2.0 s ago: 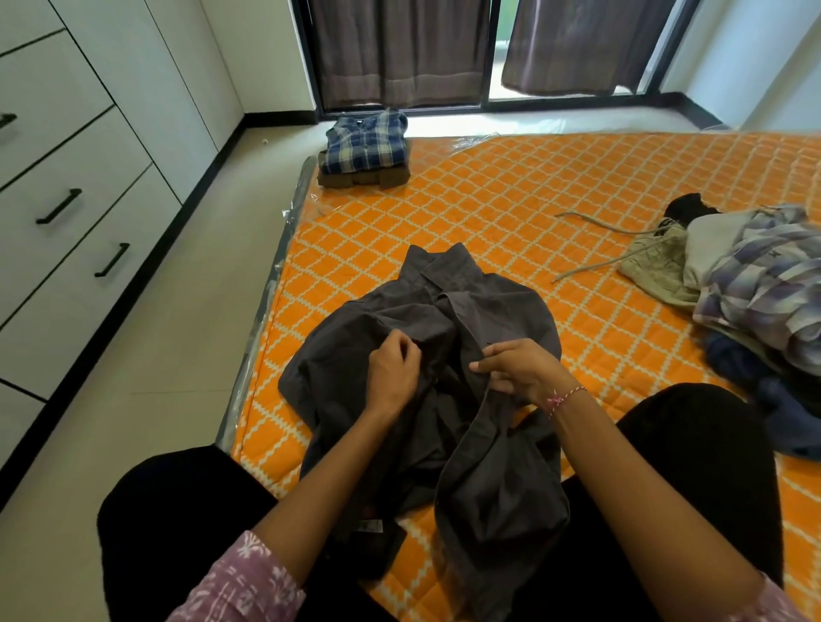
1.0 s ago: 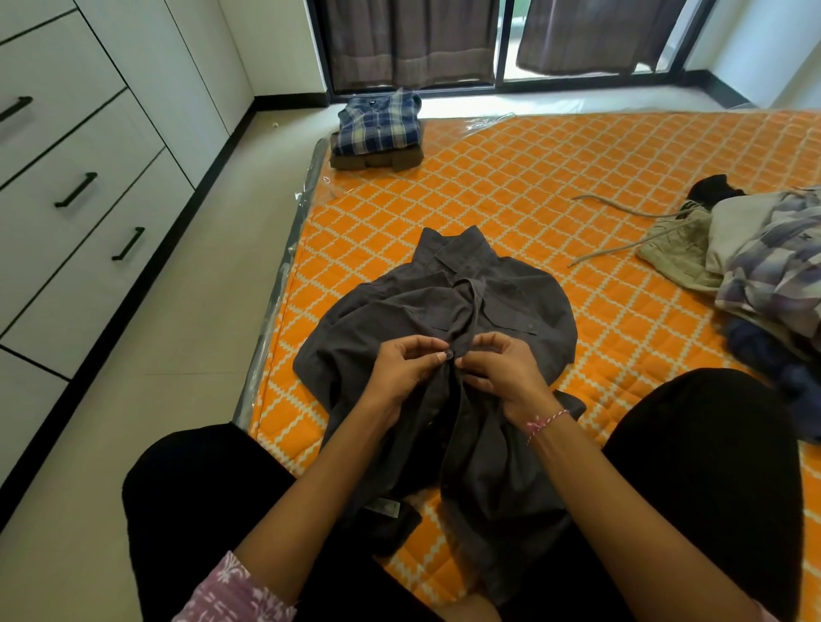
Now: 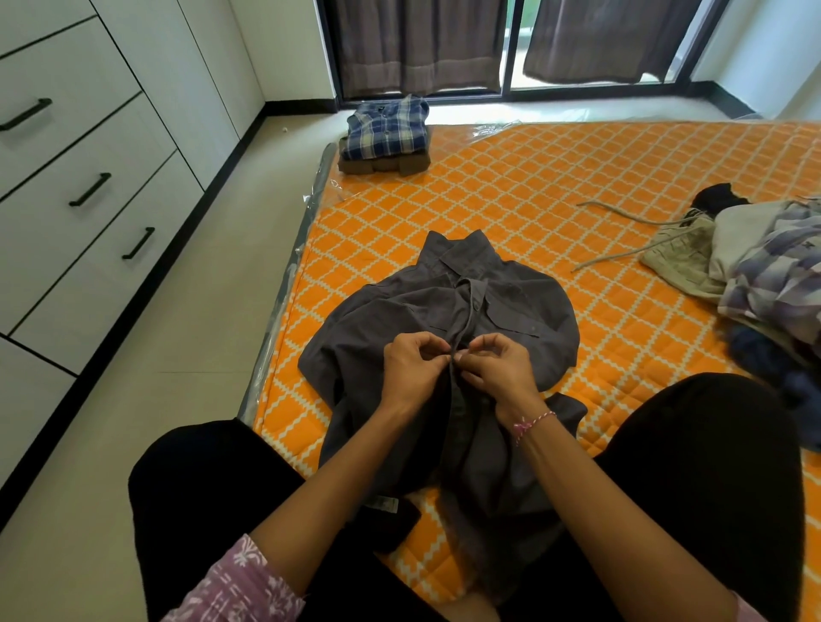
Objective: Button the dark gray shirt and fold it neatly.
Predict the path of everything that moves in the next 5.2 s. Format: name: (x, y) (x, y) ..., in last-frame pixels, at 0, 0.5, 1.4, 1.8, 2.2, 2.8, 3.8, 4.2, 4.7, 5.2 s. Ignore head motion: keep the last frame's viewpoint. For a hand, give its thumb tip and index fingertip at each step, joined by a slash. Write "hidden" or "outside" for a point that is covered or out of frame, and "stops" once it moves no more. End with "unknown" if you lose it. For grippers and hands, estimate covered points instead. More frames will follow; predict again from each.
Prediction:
dark gray button-up shirt: (452, 382) (451, 383) (456, 372) (456, 371) (460, 353) (455, 357) (457, 365) (453, 367) (454, 367) (458, 359)
left hand: (444, 352)/(448, 345) (436, 346)/(441, 344) (448, 315)/(446, 340) (455, 309)/(457, 318) (455, 313)/(463, 318) (447, 323)/(459, 331) (459, 330)/(463, 333) (458, 325)/(463, 327) (465, 327)/(470, 328) (475, 301)/(474, 319)
right hand: (453, 357)/(467, 346) (455, 356)/(465, 350) (462, 333)/(482, 327) (464, 303)/(486, 288) (484, 237)/(506, 233) (482, 320)/(482, 332) (475, 340)/(471, 342) (474, 331)/(470, 332) (478, 332)/(475, 333) (480, 307)/(477, 312)

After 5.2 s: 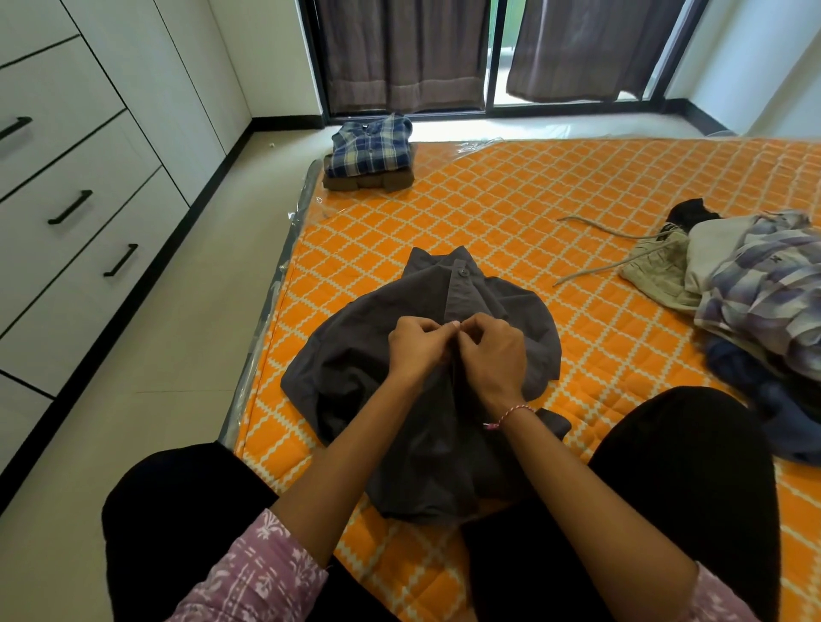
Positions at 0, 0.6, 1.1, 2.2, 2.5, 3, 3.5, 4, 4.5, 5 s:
left hand: (455, 320)/(455, 337) (449, 324)/(448, 345) (444, 352)/(446, 354) (423, 342)/(423, 350) (425, 356)/(426, 357) (416, 351)/(420, 357) (417, 366)/(423, 371) (426, 364)/(432, 366) (428, 355)/(433, 354) (428, 351)/(433, 350)
right hand: (461, 325)/(458, 331) (462, 326)/(462, 340) (476, 280)/(478, 283) (449, 355)/(448, 351) (447, 360)/(444, 356) (441, 369)/(431, 361) (434, 375)/(425, 367) (435, 362)/(431, 360) (443, 352)/(438, 354) (446, 353)/(436, 363)

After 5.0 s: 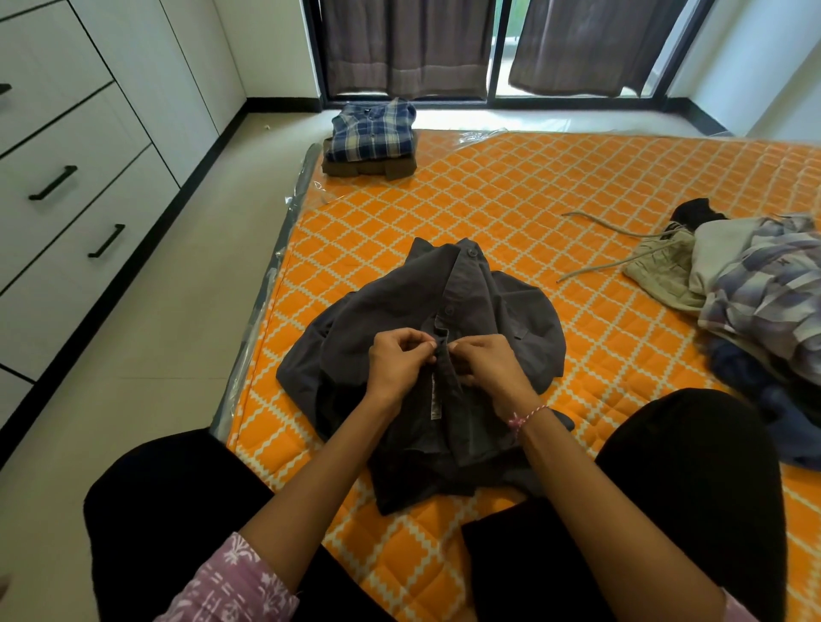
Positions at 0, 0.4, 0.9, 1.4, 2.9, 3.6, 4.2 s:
right hand: (451, 347)/(441, 358) (451, 344)/(449, 351) (450, 339)/(446, 345) (455, 343)/(447, 348) (448, 350)/(449, 349) (452, 332)/(455, 339) (458, 344)/(460, 348)

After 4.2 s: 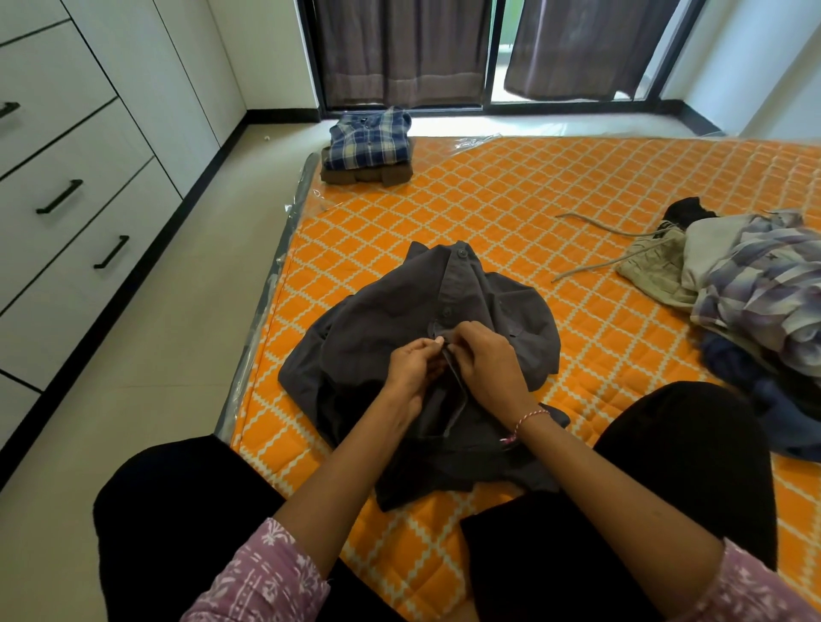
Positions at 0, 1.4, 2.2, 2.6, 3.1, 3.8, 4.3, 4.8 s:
dark gray button-up shirt: (439, 378) (436, 370) (433, 368) (436, 378) (445, 369) (426, 224) (426, 124) (425, 80)
left hand: (441, 340)/(448, 346) (431, 338)/(436, 344) (425, 352)/(434, 343) (394, 279)/(387, 274) (402, 292)/(392, 290) (362, 102)/(357, 106) outside outside
right hand: (453, 342)/(455, 346) (443, 336)/(443, 346) (452, 311)/(447, 319) (498, 276)/(511, 270) (489, 283)/(494, 284) (510, 50)/(510, 57) outside outside

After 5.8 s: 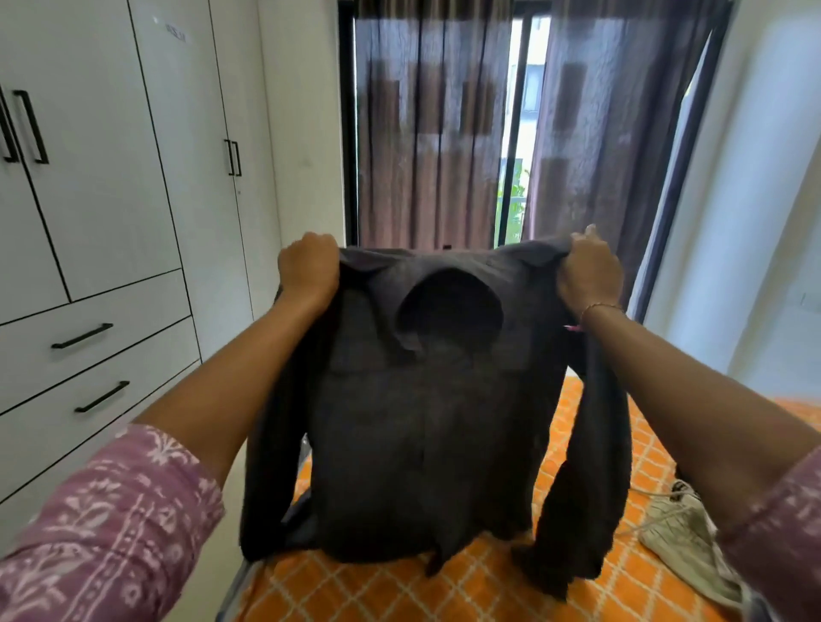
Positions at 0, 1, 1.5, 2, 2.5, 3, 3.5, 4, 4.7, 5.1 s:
dark gray button-up shirt: (432, 410) (460, 402) (485, 364) (488, 503) (491, 511) (494, 542) (489, 545) (482, 603) (482, 603) (480, 557)
left hand: (315, 255)/(321, 261) (380, 261)/(387, 249) (380, 362)/(389, 341) (357, 606)/(330, 570) (425, 613)/(423, 618) outside outside/(413, 591) outside outside (373, 483)/(376, 472)
right hand: (576, 260)/(575, 247) (552, 250)/(543, 236) (607, 363)/(596, 327) outside/(612, 585) outside outside outside/(526, 617) outside (474, 621)/(504, 584) (439, 481)/(451, 458)

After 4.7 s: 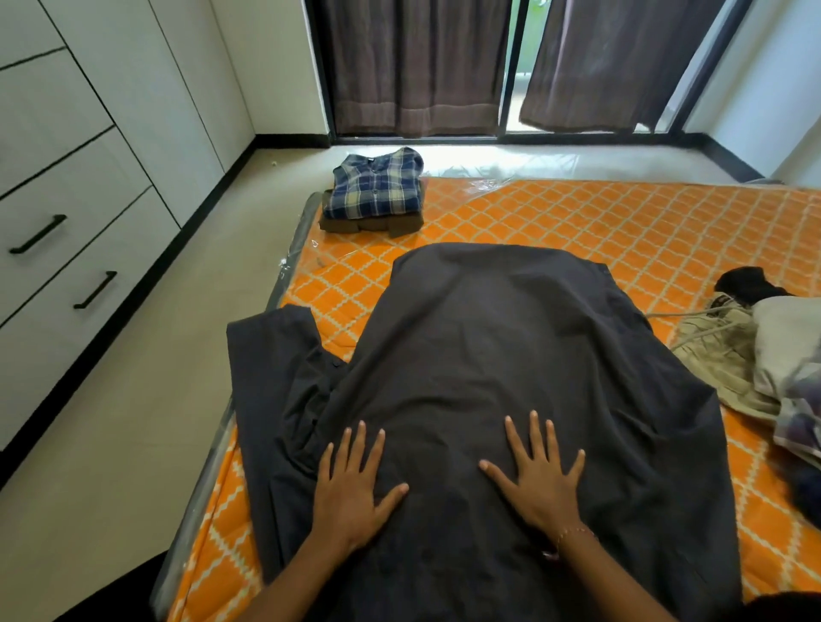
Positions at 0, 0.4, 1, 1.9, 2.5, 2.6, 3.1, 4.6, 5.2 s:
dark gray button-up shirt: (488, 430) (488, 383) (484, 324) (462, 360) (456, 410) (458, 424) (510, 448) (524, 495) (527, 494)
left hand: (404, 473)/(382, 449) (366, 316)/(369, 305) (382, 224)/(380, 213) (359, 313)/(338, 299) (230, 377)/(230, 385) (211, 365)/(209, 362) (413, 453)/(384, 372) outside/(401, 563) (396, 578)/(350, 547)
right hand: (484, 453)/(515, 412) (443, 312)/(457, 286) (439, 294)/(465, 271) (358, 324)/(378, 298) (312, 389)/(326, 352) (303, 387)/(320, 351) (471, 306)/(452, 305) (557, 539)/(558, 500) (387, 555)/(407, 466)

